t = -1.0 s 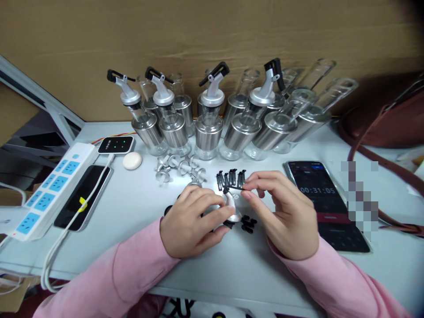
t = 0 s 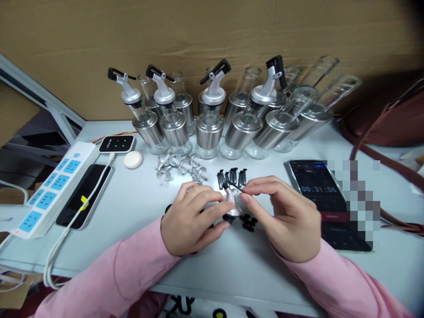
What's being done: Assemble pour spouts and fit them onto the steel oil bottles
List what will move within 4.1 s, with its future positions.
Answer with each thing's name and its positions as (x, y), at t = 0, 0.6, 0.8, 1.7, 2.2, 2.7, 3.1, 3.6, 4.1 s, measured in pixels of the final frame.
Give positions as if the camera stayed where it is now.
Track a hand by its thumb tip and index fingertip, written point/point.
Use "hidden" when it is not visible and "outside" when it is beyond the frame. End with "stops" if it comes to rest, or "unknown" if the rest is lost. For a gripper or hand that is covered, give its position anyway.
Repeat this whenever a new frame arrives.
left hand: (226, 218)/(233, 207) (227, 216)/(229, 201) (225, 215)/(229, 201) (226, 219)/(227, 201) (228, 218)/(227, 202) stops
right hand: (244, 196)/(244, 196) (244, 194)/(244, 193) (245, 195)/(245, 194) (228, 210)/(235, 186) (230, 213)/(236, 189) (231, 212)/(237, 189) (231, 213)/(235, 191) (233, 214)/(237, 192) (231, 212)/(234, 195)

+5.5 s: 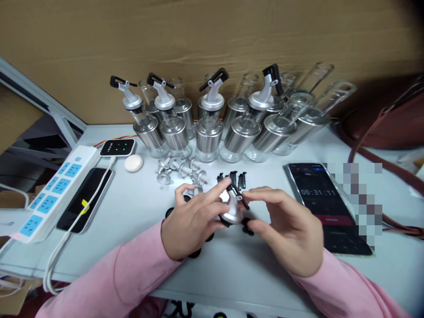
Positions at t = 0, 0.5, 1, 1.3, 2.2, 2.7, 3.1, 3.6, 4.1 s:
silver pour spout with black stopper: (232, 209) (240, 217) (242, 219) (241, 220) (237, 213) (240, 218) (241, 218) (239, 218) (234, 217)
black spout lever: (235, 191) (245, 198) (246, 202) (246, 201) (240, 195) (242, 197) (243, 199) (242, 201) (240, 204)
left hand: (228, 220)/(227, 212) (226, 218)/(231, 219) (223, 220)/(234, 221) (226, 218)/(234, 219) (230, 221)/(231, 215) (227, 219)/(235, 218) (229, 222)/(234, 219) (231, 225)/(233, 219) (233, 225)/(227, 221)
right hand: (243, 214)/(242, 195) (247, 195)/(246, 202) (247, 193)/(249, 205) (250, 193)/(251, 207) (251, 189)/(251, 189) (242, 194)/(243, 203) (245, 195)/(253, 207) (241, 197)/(241, 206) (241, 197)/(239, 208)

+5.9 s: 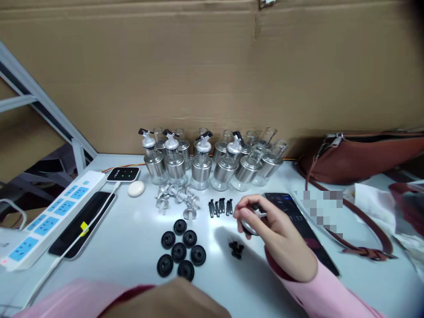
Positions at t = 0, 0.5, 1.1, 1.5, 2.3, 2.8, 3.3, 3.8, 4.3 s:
silver pour spout with black stopper: (249, 223) (266, 167) (289, 172) (288, 194) (253, 207) (254, 192) (242, 184) (235, 188) (239, 192)
black spout lever: (254, 208) hidden hidden hidden (257, 198) (264, 181) (244, 172) (236, 174) (241, 179)
steel and glass oil bottle: (248, 170) (246, 171) (256, 184) (240, 225) (230, 248) (226, 246) (229, 251) (228, 247) (231, 253)
right hand: (240, 205)/(241, 210) (262, 167)/(256, 150) (270, 168)/(272, 164) (261, 185)/(263, 190) (237, 198)/(239, 204) (253, 198)/(255, 177) (244, 194)/(247, 186) (236, 215)/(235, 186) (239, 214)/(241, 195)

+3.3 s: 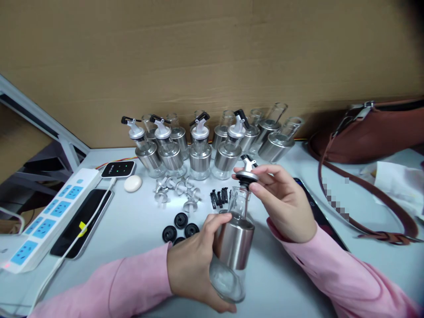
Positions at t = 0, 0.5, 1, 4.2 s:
silver pour spout with black stopper: (246, 173) (236, 178) (241, 183) (264, 140)
black spout lever: (248, 159) (238, 162) (243, 167) (275, 126)
steel and glass oil bottle: (234, 243) (232, 241) (235, 248) (247, 165)
right hand: (250, 185)/(253, 176) (240, 209)/(239, 176) (244, 209)/(246, 186) (265, 172)/(262, 160)

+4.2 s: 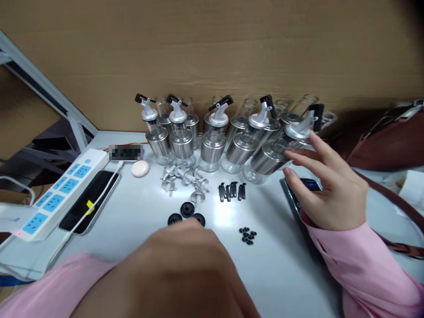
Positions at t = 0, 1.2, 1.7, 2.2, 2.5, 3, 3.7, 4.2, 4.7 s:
silver pour spout with black stopper: (300, 129) (294, 116) stops
black spout lever: (317, 113) (307, 100) stops
steel and glass oil bottle: (270, 157) (267, 148) stops
silver pour spout body: (198, 193) (198, 193) (198, 193) (198, 193) (198, 193) (196, 195) (221, 211) (223, 217) (223, 218)
right hand: (284, 168)/(283, 155) (293, 159)/(315, 139) (277, 169)/(271, 164) (267, 174)/(262, 165) (269, 175)/(263, 169) (245, 202)/(237, 196) (238, 208)/(232, 201) (232, 211)/(227, 210) (241, 210)/(237, 213)

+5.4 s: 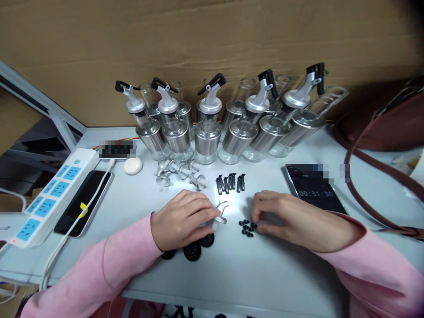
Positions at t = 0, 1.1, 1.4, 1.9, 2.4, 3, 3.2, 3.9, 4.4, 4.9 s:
silver pour spout body: (221, 212) (221, 211) (220, 211) (220, 210) (222, 211) (223, 211) (224, 211) (223, 210) (224, 209) (230, 203)
small black spout cap: (254, 226) (234, 196) (231, 198) (230, 202) (233, 202) (235, 204) (234, 204) (234, 203) hidden hidden
left hand: (216, 228)/(220, 213) (215, 226)/(221, 213) (214, 224)/(219, 212) (214, 224)/(219, 213) (214, 225)/(219, 213) (215, 225)/(221, 214) (215, 224)/(222, 213) (214, 224)/(222, 215) (204, 229)/(218, 205) (201, 239)/(210, 237)
right hand: (261, 222)/(257, 226) (238, 197)/(228, 195) (235, 199)/(232, 197) (233, 203)/(228, 201) (233, 198)/(227, 192) (233, 201)/(226, 188) (234, 201)/(230, 191) (234, 194)/(230, 192) (231, 202)/(228, 200) (238, 194)/(234, 193)

